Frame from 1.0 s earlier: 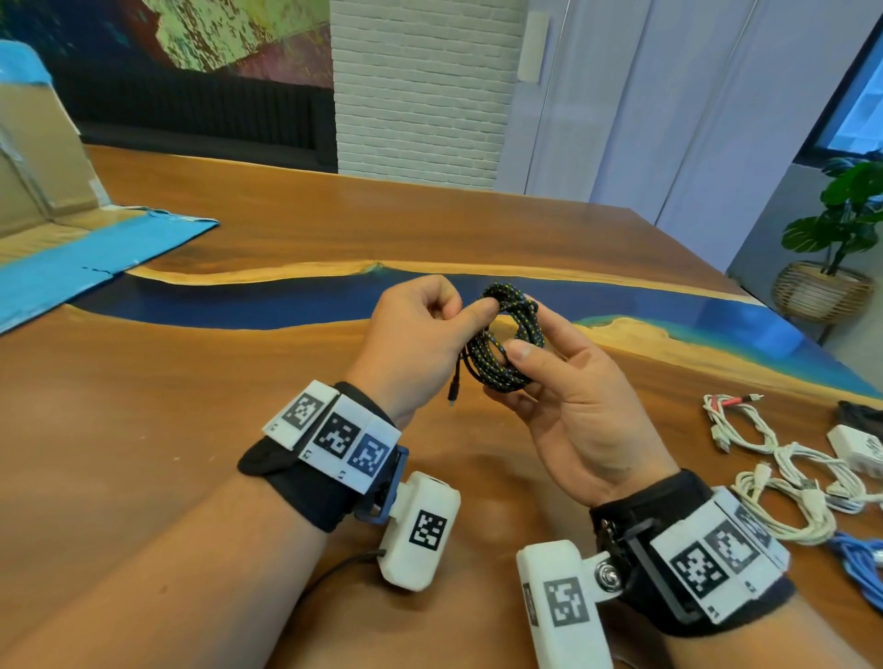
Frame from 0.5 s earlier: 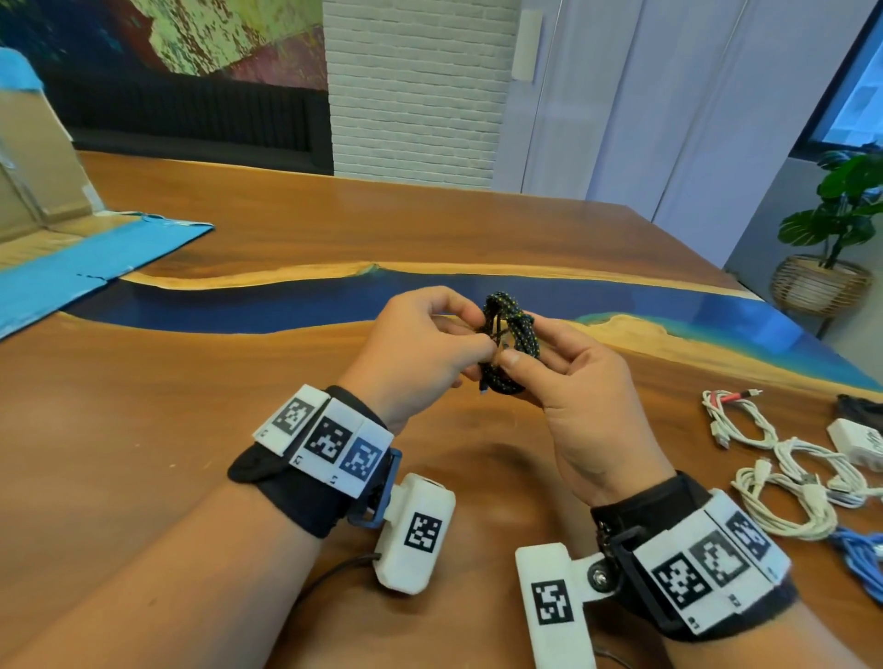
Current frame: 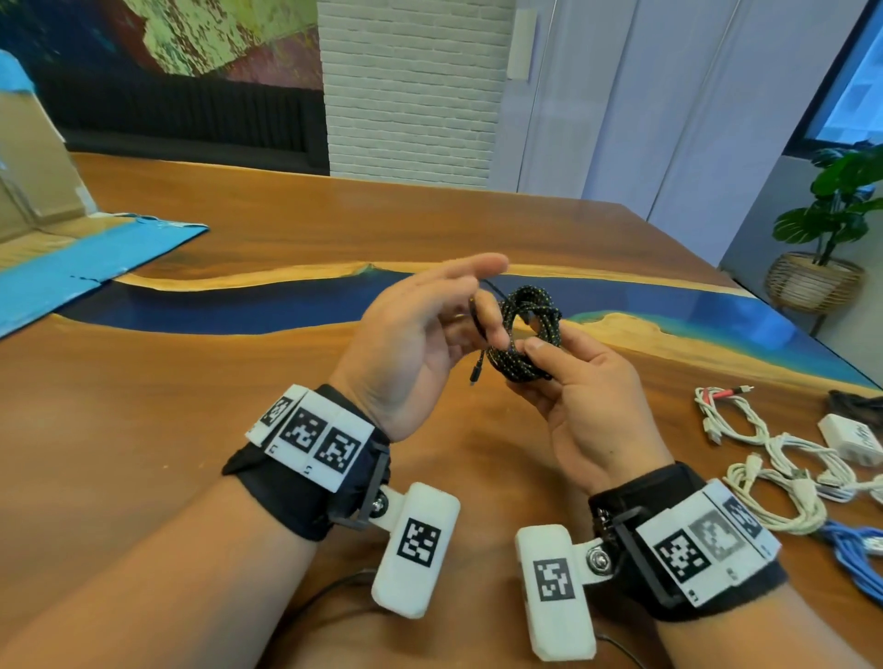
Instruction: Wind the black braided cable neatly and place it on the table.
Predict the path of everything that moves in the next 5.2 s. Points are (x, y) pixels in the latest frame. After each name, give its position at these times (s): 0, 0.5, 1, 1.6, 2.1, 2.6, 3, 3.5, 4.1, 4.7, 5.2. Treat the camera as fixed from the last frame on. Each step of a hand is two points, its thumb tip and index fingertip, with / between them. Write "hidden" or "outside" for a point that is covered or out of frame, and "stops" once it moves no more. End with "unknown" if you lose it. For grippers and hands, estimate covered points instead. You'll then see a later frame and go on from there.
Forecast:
black braided cable: (523, 334) (528, 329) (533, 305) (514, 324) (510, 334) (515, 345) (517, 349) (563, 332) (520, 332) (515, 355) (505, 360)
left hand: (474, 285)/(501, 264) (457, 296)/(479, 317) (425, 310)/(456, 296) (458, 335)/(493, 336) (478, 334)/(522, 329) (531, 363)/(536, 285) (512, 363)/(555, 329) (479, 263)/(513, 288) (426, 291)/(456, 297) (475, 296)/(508, 325) (487, 334)/(509, 330)
right hand: (530, 343)/(524, 319) (543, 335)/(561, 303) (553, 325)/(548, 287) (533, 338)/(514, 306) (521, 338)/(503, 320) (516, 351)/(509, 332) (519, 350)/(507, 334) (561, 334)/(555, 323) (539, 335)/(531, 314) (516, 355)/(502, 339) (504, 359)/(489, 347)

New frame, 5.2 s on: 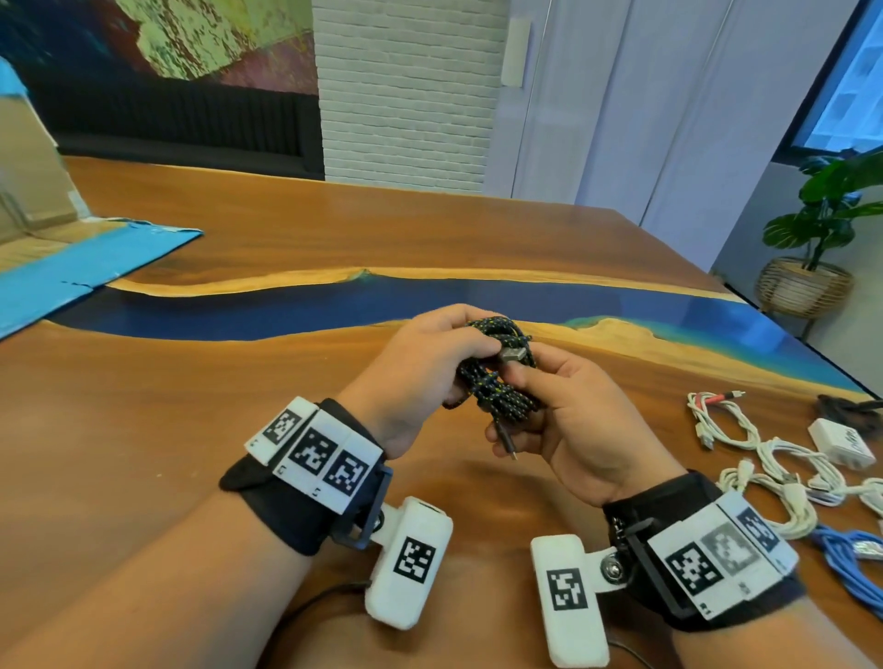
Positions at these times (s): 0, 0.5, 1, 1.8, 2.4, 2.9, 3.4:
black braided cable: (499, 367) (500, 361) (495, 363) (504, 365) (510, 374) (537, 359) (653, 378)
left hand: (481, 341)/(504, 337) (483, 308)/(512, 305) (432, 289)/(446, 289) (488, 326)/(506, 332) (496, 338)/(501, 336) (467, 317)/(480, 339) (464, 333)/(479, 355)
right hand: (498, 366)/(484, 354) (505, 354)/(488, 342) (510, 365)/(494, 342) (518, 363)/(489, 349) (533, 377)/(492, 332) (544, 351)/(529, 339) (667, 372)/(657, 387)

